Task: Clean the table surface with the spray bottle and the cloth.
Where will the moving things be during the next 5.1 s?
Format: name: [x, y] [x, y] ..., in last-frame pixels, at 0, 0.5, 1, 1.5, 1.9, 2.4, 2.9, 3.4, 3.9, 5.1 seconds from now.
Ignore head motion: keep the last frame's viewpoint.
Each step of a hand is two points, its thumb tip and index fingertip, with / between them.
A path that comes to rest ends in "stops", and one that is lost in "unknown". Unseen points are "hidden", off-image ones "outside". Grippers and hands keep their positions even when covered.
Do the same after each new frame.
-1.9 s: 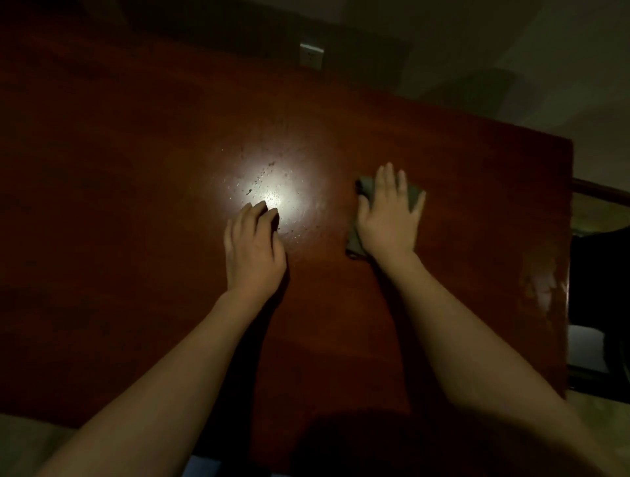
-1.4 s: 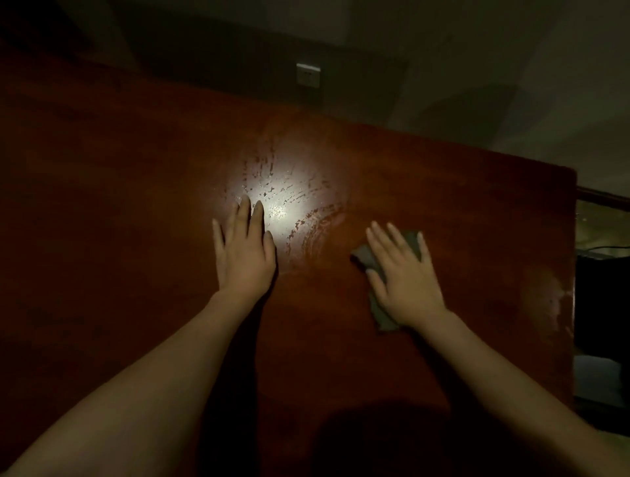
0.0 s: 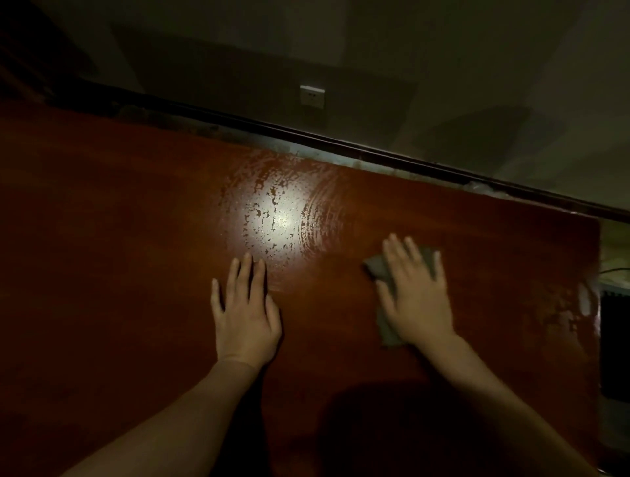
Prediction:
dark green cloth: [406, 293] [345, 329] [381, 295] [430, 393] outside [331, 475] outside outside [370, 470] [439, 219]
left hand: [268, 294]/[257, 261] [269, 295]/[258, 259] [267, 292]/[257, 257] [240, 419]/[229, 374] outside/[230, 434] outside/[232, 429] outside/[228, 433] [221, 476]/[220, 436] [294, 393]/[290, 353] [318, 318]/[302, 280]
right hand: [379, 280]/[385, 245] [318, 324]/[321, 284] [358, 272]/[381, 238] [407, 371]/[432, 337] outside/[310, 470] [301, 449]/[324, 402] outside/[388, 444] outside [342, 474]/[337, 416] [419, 200]/[438, 173]

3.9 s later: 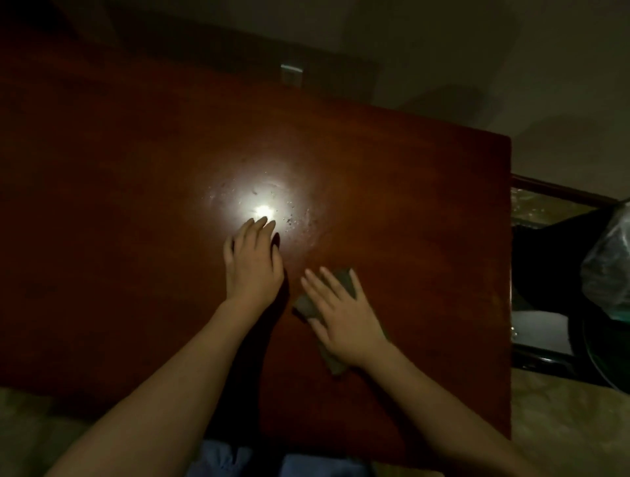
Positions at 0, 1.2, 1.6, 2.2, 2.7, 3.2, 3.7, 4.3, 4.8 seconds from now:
dark green cloth: [335, 317] [390, 137] [383, 229] [349, 286] [393, 248] [407, 353] [345, 422] [386, 339] [456, 259]
left hand: [273, 244]/[269, 223] [293, 206]/[279, 179] [294, 206]/[280, 182] [295, 201]/[282, 175] [293, 226]/[283, 198] [297, 335]/[289, 298] [294, 329]/[290, 295] [292, 325]/[289, 295] [351, 256]/[347, 233]
right hand: [312, 318]/[308, 282] [374, 120]/[388, 102] [361, 235]/[354, 206] [325, 285]/[321, 253] [376, 230]/[394, 205] [384, 339]/[388, 302] [320, 420]/[321, 373] [365, 318]/[378, 284] [440, 237]/[456, 213]

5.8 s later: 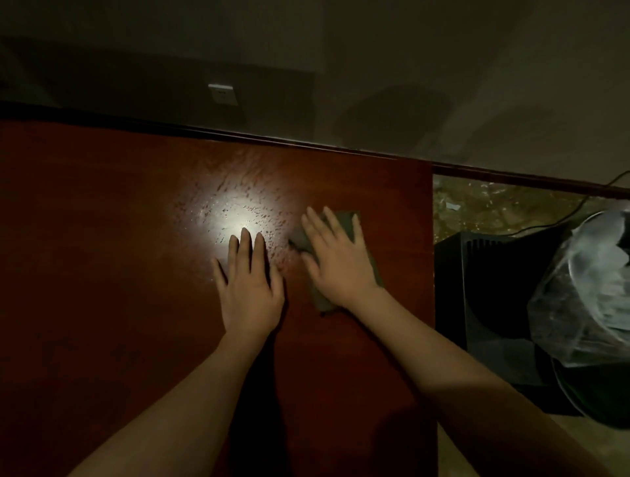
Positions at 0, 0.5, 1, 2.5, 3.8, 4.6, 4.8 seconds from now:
dark green cloth: [335, 259] [371, 189] [358, 284] [371, 392] outside outside [408, 455]
left hand: [274, 264]/[256, 234] [272, 265]/[254, 234] [273, 265]/[255, 236] [264, 286]/[258, 256] [251, 453]/[237, 399] [280, 422]/[257, 370] [316, 368]/[297, 320]
right hand: [302, 252]/[306, 220] [348, 170]/[367, 144] [331, 287]/[323, 252] [342, 388]/[336, 342] outside outside/[334, 465] [380, 438]/[385, 388]

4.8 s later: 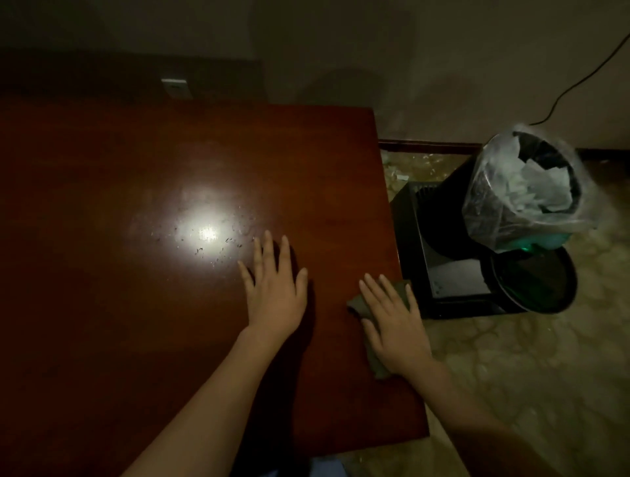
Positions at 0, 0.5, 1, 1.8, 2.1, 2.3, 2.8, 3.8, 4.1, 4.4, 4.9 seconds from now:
dark green cloth: [386, 325] [370, 194] [363, 150] [343, 130] [342, 165] [349, 205] [389, 338] [332, 339] [327, 256] [317, 174] [271, 138]
left hand: [303, 265]/[281, 232] [284, 198]/[262, 172] [283, 205]/[262, 182] [282, 207]/[262, 183] [286, 201]/[263, 178] [284, 201]/[262, 175] [289, 245]/[277, 216] [255, 284]/[245, 254] [250, 224]/[239, 200] [234, 183]/[220, 164] [234, 184]/[221, 166]
right hand: [362, 318]/[361, 281] [350, 181]/[355, 156] [346, 134]/[353, 111] [322, 119]/[324, 96] [322, 156]/[323, 131] [329, 195]/[330, 172] [367, 326]/[371, 292] [310, 334]/[311, 296] [305, 248]/[305, 217] [295, 163]/[295, 136] [247, 126]/[245, 100]

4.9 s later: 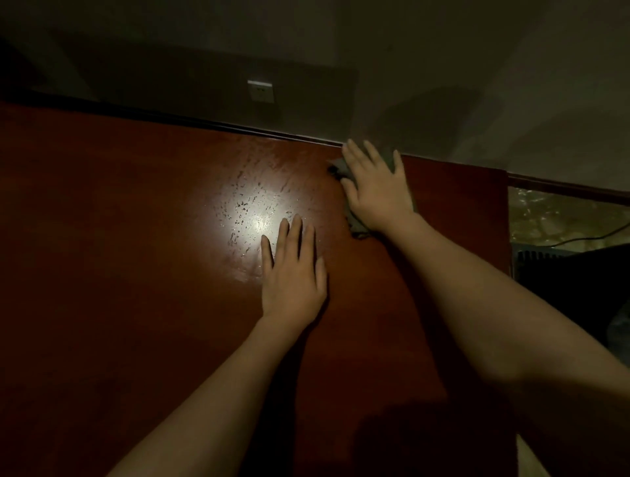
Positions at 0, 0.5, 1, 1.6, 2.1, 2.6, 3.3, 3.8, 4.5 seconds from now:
dark green cloth: [369, 194] [359, 363] outside [291, 404] [322, 220] [267, 192] [201, 461] outside [174, 321]
left hand: [320, 255]/[307, 224] [287, 353]/[278, 311] outside/[208, 441] [184, 379]/[182, 333] [225, 247]/[217, 213] [217, 252]/[204, 212] [85, 422]/[89, 370] [30, 475]/[42, 413] [91, 290]/[93, 251]
right hand: [344, 178]/[347, 144] [327, 351]/[333, 301] outside [260, 390]/[276, 332] [296, 204]/[307, 168] [237, 181]/[244, 148] [167, 448]/[184, 394] outside [143, 313]/[155, 273]

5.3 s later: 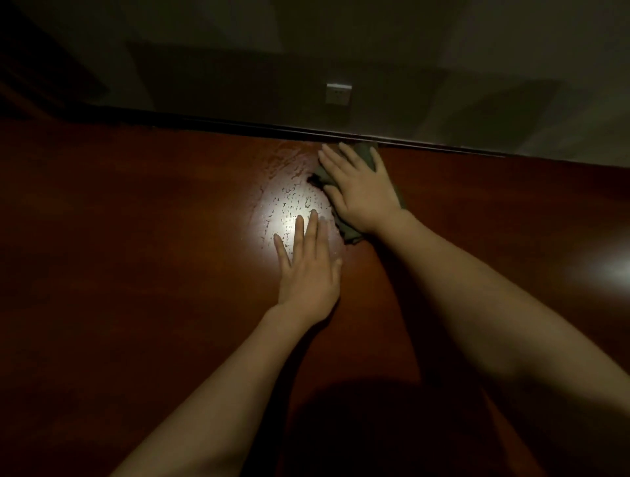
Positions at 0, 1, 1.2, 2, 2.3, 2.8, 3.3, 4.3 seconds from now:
dark green cloth: [354, 191] outside outside [315, 252] [309, 168] [263, 252] [232, 467] [194, 423]
left hand: [337, 251]/[317, 211] outside/[206, 470] outside [230, 276]/[214, 237] [236, 262]/[219, 225] [220, 269]/[199, 229] [137, 451]/[123, 399] [129, 394]/[118, 349]
right hand: [326, 184]/[323, 151] outside outside [286, 233]/[296, 198] [284, 149]/[291, 118] [230, 238]/[238, 202] [196, 449]/[217, 389] [156, 422]/[165, 374]

